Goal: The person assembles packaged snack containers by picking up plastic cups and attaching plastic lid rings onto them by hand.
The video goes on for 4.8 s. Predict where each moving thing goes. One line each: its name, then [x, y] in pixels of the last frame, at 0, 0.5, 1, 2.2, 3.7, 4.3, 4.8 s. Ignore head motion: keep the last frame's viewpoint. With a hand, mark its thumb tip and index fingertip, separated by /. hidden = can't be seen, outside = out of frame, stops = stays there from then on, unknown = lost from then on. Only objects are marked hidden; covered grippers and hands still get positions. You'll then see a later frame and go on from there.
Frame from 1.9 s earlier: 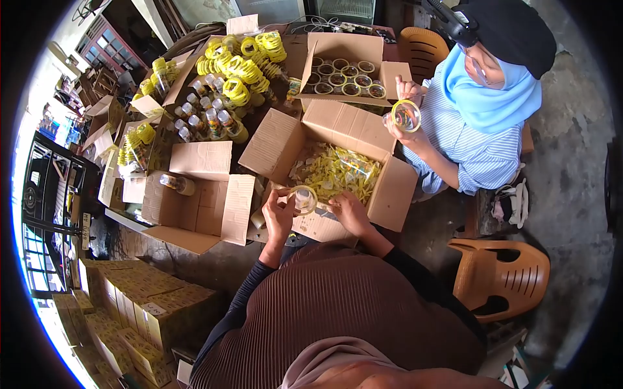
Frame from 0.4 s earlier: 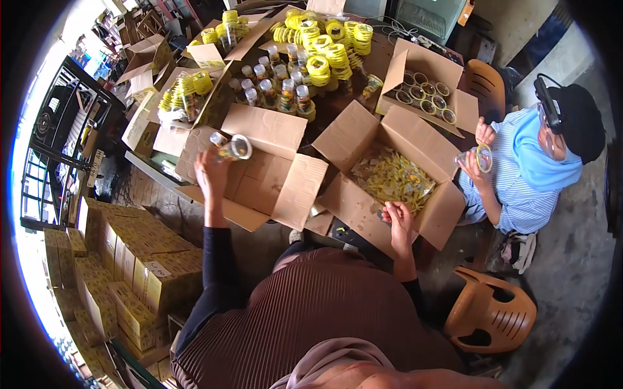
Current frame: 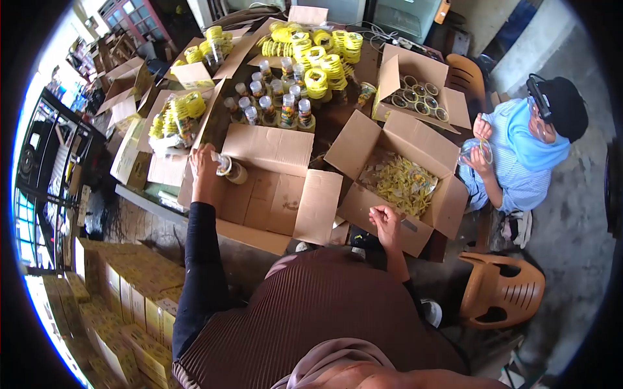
clear plastic cup with yellow rim: [421, 181] [421, 181] [421, 181] [425, 175] [430, 200] [420, 200] [423, 207]
left hand: [217, 162]/[213, 148] [237, 150]/[225, 139] [323, 119]/[323, 109] [350, 203]/[351, 195] [420, 215]/[423, 199] [408, 211]/[407, 190] [408, 220]/[413, 196]
right hand: [372, 207]/[371, 208] [366, 218]/[366, 220] [372, 235]/[375, 237] [428, 180]/[435, 173] [421, 192]/[422, 190] [424, 197]/[427, 194] [417, 202]/[421, 196]

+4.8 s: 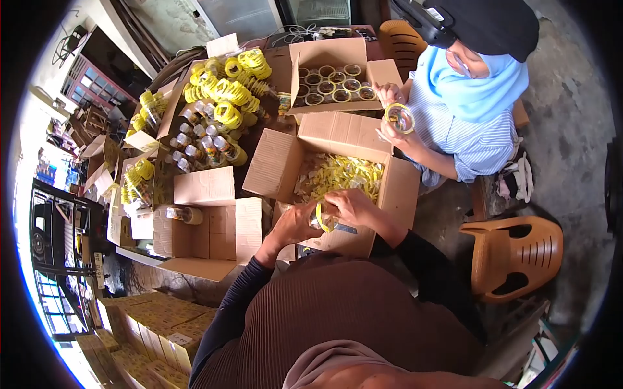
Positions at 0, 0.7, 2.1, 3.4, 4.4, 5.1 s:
clear plastic cup with yellow rim: [320, 217] [325, 207] [331, 220] [331, 226] [333, 211] [339, 220]
left hand: [320, 230]/[319, 203] [325, 215]/[319, 198] [332, 232]/[331, 215] [335, 240]/[332, 219] [338, 225]/[324, 200] [342, 228]/[336, 213]
right hand: [327, 208]/[331, 201] [327, 193]/[333, 198] [340, 183]/[332, 187] [336, 213]/[342, 207] [333, 201]/[344, 192] [335, 211]/[343, 203]

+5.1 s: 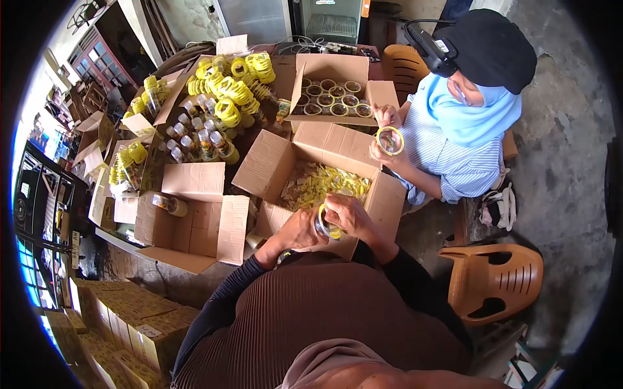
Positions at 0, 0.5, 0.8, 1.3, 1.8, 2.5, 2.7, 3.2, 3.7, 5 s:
clear plastic cup with yellow rim: [327, 222] [316, 216] [318, 219] [312, 236] [311, 236] [311, 240] [302, 226] [307, 220] [313, 227] [306, 213]
left hand: [328, 232]/[323, 217] [319, 227]/[312, 201] [317, 232]/[310, 205] [312, 251]/[308, 229] [312, 246]/[306, 229] [316, 245]/[303, 227] [310, 236]/[296, 213] [315, 230]/[302, 203] [317, 239]/[314, 219] [312, 217]/[300, 196]
right hand: [323, 215]/[332, 208] [347, 197]/[350, 196] [331, 200]/[340, 197] [315, 226]/[322, 220] [312, 231]/[319, 226] [349, 200]/[352, 204] [346, 204]/[350, 205] [310, 213]/[317, 205] [314, 218]/[320, 214] [330, 202]/[329, 195]

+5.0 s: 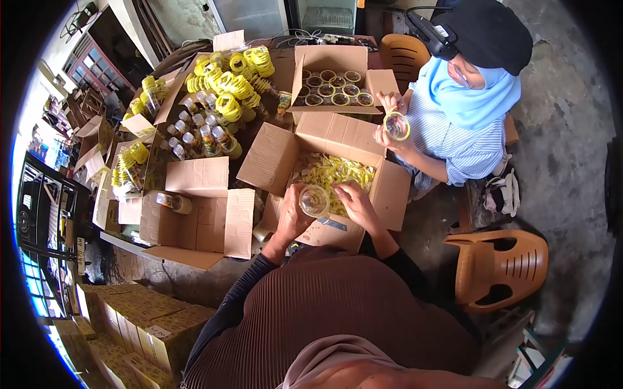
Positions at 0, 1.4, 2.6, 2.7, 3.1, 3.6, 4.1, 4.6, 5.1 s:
clear plastic cup with yellow rim: [313, 201] [312, 211] [311, 200] [312, 201] [318, 209] [323, 217] [314, 203] [321, 225] [319, 219]
left hand: [319, 205]/[306, 185] [318, 220]/[307, 198] [315, 211]/[313, 198] [316, 213]/[315, 204] [323, 213]/[322, 209] [319, 215]/[321, 208] [315, 206]/[311, 200] [327, 216]/[311, 185] [324, 227]/[310, 194]
right hand: [336, 190]/[335, 183] [329, 211]/[327, 209] [328, 203]/[325, 200] [328, 205]/[326, 200] [335, 208]/[333, 204] [354, 190]/[355, 189] [343, 196]/[338, 187] [334, 209]/[333, 206] [335, 224]/[333, 221]

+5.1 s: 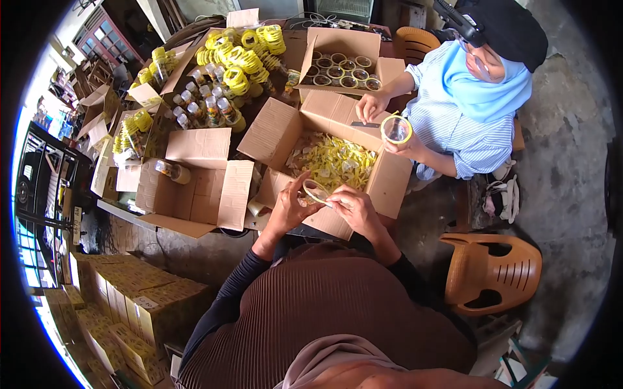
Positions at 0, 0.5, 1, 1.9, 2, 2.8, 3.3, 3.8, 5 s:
clear plastic cup with yellow rim: [315, 194] [307, 202] [298, 195] [294, 167] [295, 169] [316, 185] [313, 188] [304, 179] [306, 159]
left hand: [320, 203]/[309, 168] [316, 214]/[301, 178] [306, 208]/[295, 178] [298, 182]/[295, 141] [297, 185]/[295, 146] [313, 200]/[317, 172] [308, 200]/[320, 181] [298, 193]/[310, 181] [308, 170]/[310, 163]
right hand: [331, 201]/[330, 197] [322, 209]/[322, 206] [314, 199]/[312, 194] [326, 163]/[324, 156] [321, 164]/[321, 156] [327, 170]/[328, 167] [327, 173]/[328, 174] [320, 168]/[319, 170] [318, 158]/[320, 158]

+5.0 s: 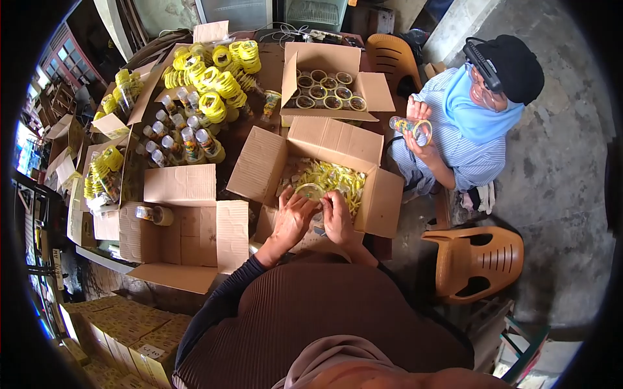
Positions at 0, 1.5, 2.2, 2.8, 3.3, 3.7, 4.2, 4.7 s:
clear plastic cup with yellow rim: [311, 199] [304, 206] [288, 198] [303, 200] [305, 200] stops
small flat metal blade: [319, 230] [319, 230] [336, 210] [336, 208] [331, 201] stops
left hand: [314, 210]/[316, 203] [310, 216]/[297, 189] [302, 207]/[284, 183] [310, 212]/[301, 186] [312, 211]/[301, 191] [312, 212]/[299, 192] [310, 211]/[302, 191] [311, 214]/[307, 194]
right hand: [324, 198]/[326, 196] [329, 213]/[334, 202] [339, 213]/[341, 210] [339, 209]/[339, 203] [337, 212]/[333, 204] [333, 214]/[330, 205] [339, 211]/[337, 205] [338, 212]/[334, 207]

